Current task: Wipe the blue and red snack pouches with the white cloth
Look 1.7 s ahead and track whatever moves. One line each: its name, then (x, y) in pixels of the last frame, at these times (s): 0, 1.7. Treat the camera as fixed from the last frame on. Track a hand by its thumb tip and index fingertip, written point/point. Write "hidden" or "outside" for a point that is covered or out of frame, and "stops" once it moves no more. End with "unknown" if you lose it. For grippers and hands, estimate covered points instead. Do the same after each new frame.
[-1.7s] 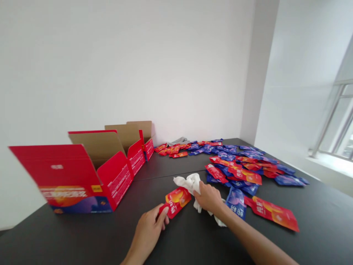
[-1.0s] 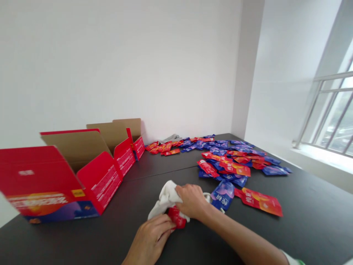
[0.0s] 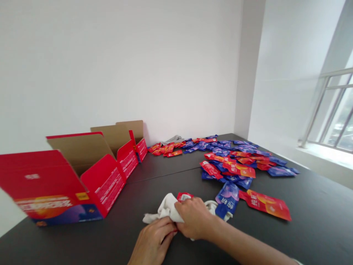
white cloth: (168, 208) (175, 195)
red snack pouch: (181, 206) (180, 215)
right hand: (180, 216)/(180, 207) (184, 208)/(186, 200)

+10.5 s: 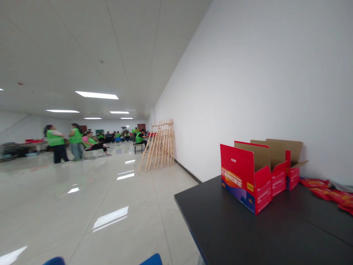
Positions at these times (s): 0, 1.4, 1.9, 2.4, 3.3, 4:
red snack pouch: hidden outside outside (317, 228) outside hidden

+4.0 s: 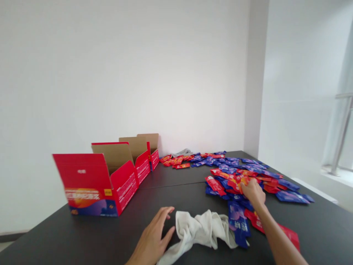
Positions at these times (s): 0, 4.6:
left hand: (173, 225)/(174, 210) (164, 217)/(168, 210)

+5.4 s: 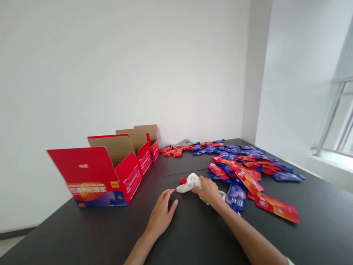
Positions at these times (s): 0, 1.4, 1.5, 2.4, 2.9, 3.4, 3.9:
white cloth: (194, 183) (213, 173) (213, 174) (209, 195) stops
red snack pouch: (185, 181) (195, 175) (191, 174) (250, 161) hidden hidden hidden
left hand: (176, 200)/(176, 190) (188, 186)/(185, 180) (181, 178)/(179, 179) (208, 201)/(204, 184) (184, 185)/(187, 185) stops
right hand: (196, 188)/(200, 184) (211, 172)/(214, 174) (212, 176)/(215, 178) (244, 163)/(250, 159) (260, 163)/(274, 168) (245, 163)/(259, 164) (295, 163)/(306, 167)

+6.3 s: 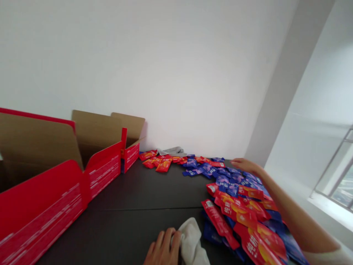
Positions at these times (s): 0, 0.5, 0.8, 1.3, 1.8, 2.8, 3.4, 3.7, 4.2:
white cloth: (191, 241) (191, 241) (191, 241) (191, 241) (191, 241) (182, 235) (175, 253) (180, 238) (181, 237)
blue snack pouch: (193, 172) (190, 173) (193, 182) (187, 192) (189, 231) (172, 239) (173, 243) (173, 245) outside
right hand: (230, 165)/(229, 165) (192, 177)/(190, 168) (190, 187)/(189, 182) (194, 201)/(192, 191) (203, 237)/(196, 207) (191, 240)/(186, 224) (182, 252)/(180, 238) (195, 227)/(192, 218) (185, 240)/(187, 225)

